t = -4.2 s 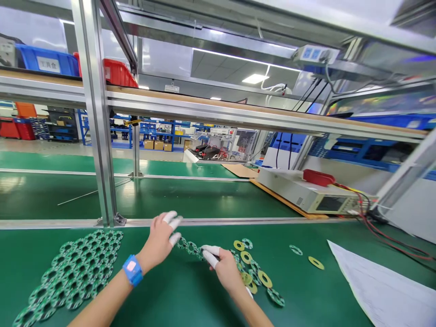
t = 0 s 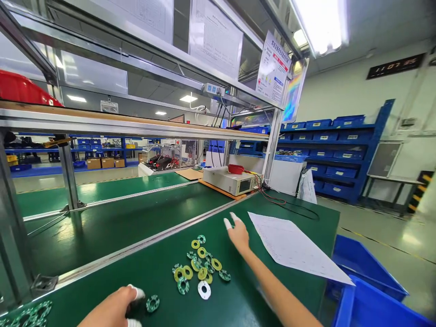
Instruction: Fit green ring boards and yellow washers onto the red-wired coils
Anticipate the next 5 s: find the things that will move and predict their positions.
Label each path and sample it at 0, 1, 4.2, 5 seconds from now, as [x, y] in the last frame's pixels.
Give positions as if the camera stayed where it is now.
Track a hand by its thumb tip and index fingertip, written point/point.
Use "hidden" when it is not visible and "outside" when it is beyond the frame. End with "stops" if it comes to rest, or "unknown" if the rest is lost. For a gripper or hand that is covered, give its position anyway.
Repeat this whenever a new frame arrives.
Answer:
green ring board: [153, 303] [153, 303] [139, 310] [150, 290]
left hand: outside/[142, 299] outside [127, 313]/[126, 326] outside
right hand: [226, 221]/[230, 215] [227, 230]/[226, 230] outside/[138, 306] [146, 303]/[144, 300]

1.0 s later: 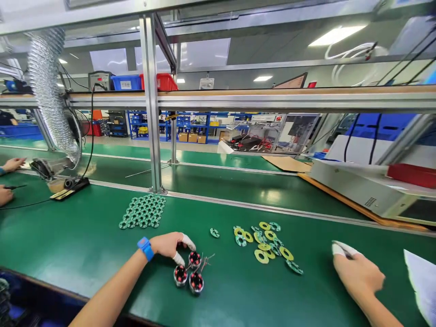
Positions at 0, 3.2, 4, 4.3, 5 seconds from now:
red-wired coil: [194, 260] [202, 232] [204, 239] stops
green ring board: [215, 233] [209, 231] [217, 226] [209, 233] [206, 239]
left hand: [187, 275]/[196, 253] [202, 225]/[201, 230] [208, 251]/[203, 239] [210, 247]/[202, 240] [209, 243]/[202, 241]
right hand: [330, 240]/[329, 241] [208, 239]/[208, 228] [214, 229]/[213, 227] [210, 241]/[205, 232] [207, 243]/[204, 234]

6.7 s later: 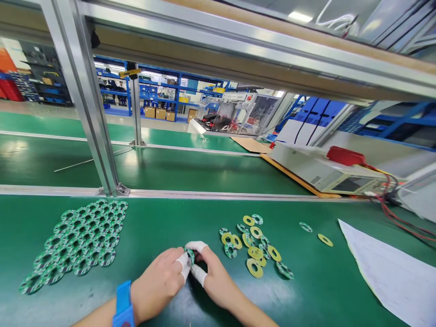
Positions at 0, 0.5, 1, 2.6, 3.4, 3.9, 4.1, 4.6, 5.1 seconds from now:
red-wired coil: [190, 262] [187, 262] [170, 266] [21, 178] stops
red-wired coil: hidden hidden hidden [202, 293] [179, 257] [182, 255] [181, 257] stops
green ring board: [189, 255] [186, 258] [172, 264] [20, 175] stops
green ring board: hidden hidden hidden [224, 232] [224, 232] [224, 232] [224, 234] [223, 236] [200, 247]
left hand: [183, 272]/[186, 275] [180, 270]/[188, 274] [193, 271]/[192, 260] [169, 251]/[182, 236] [184, 269]/[188, 258] [187, 275]/[187, 258] [181, 275]/[185, 261] [175, 257]/[190, 237] [190, 244]/[187, 259]
right hand: [192, 267]/[184, 250] [195, 269]/[185, 248] [192, 253]/[191, 259] [185, 298]/[183, 284] [186, 270]/[176, 270] [227, 239]/[226, 231] [232, 237]/[228, 238] [224, 236]/[222, 232] [205, 254]/[199, 233]

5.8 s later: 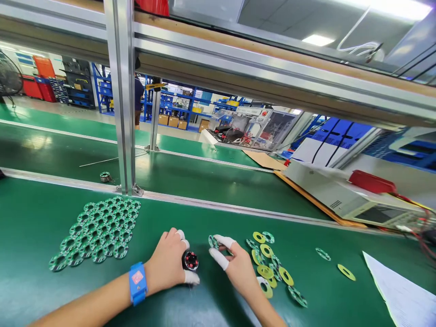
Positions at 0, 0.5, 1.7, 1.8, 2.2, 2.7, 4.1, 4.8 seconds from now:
red-wired coil: [190, 261] [190, 262] [191, 265] [190, 265] [190, 264] [190, 266] [193, 266] [199, 267]
green ring board: [214, 243] [199, 254] [193, 261] [194, 262] [195, 260] [195, 262] stops
left hand: [199, 280]/[190, 254] [198, 280]/[185, 260] [200, 270]/[186, 263] [199, 270]/[186, 263] [199, 271]/[186, 262] [199, 273]/[187, 265] [203, 276]/[186, 263] [191, 278]/[190, 282]
right hand: [211, 250]/[209, 240] [201, 263]/[196, 248] [194, 266]/[190, 253] [194, 267]/[191, 254] [196, 268]/[187, 257] [201, 274]/[193, 268] [192, 276]/[192, 251] [198, 272]/[192, 254]

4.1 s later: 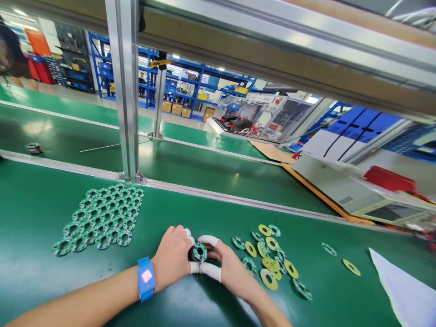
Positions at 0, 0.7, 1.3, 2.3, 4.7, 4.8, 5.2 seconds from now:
red-wired coil: [197, 255] [204, 255] [197, 258] [198, 260] [153, 173] stops
red-wired coil: hidden hidden hidden outside hidden [193, 254] [192, 258]
green ring board: [200, 252] [204, 251] [199, 255] [200, 260] [153, 169] stops
left hand: [208, 266]/[191, 252] [196, 268]/[195, 271] [203, 276]/[205, 242] [210, 276]/[203, 258] unknown
right hand: [198, 266]/[197, 241] [203, 263]/[197, 244] outside [209, 246]/[207, 247] unknown

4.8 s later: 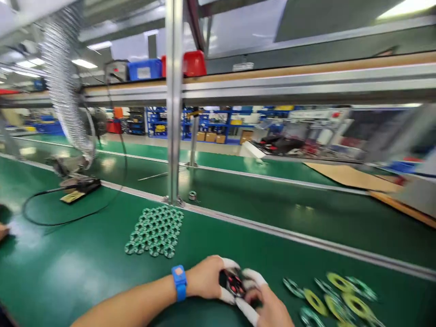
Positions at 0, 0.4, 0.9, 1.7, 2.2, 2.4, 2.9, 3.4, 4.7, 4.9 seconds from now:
red-wired coil: [232, 282] [232, 287] [233, 288] [234, 287] [234, 286] [234, 288] [240, 292] [240, 292] [236, 291] [235, 291]
green ring board: [294, 288] [294, 288] [294, 288] [294, 288] [294, 288] [294, 288] [249, 290] [245, 287] [260, 279] [256, 279]
left hand: [243, 311]/[244, 280] [238, 308]/[243, 286] [237, 312]/[240, 297] [245, 311]/[242, 286] [241, 310]/[239, 283] [241, 311]/[243, 286] [239, 275]/[238, 279] [243, 278]/[238, 291] [245, 320]/[232, 287] [244, 318]/[231, 287]

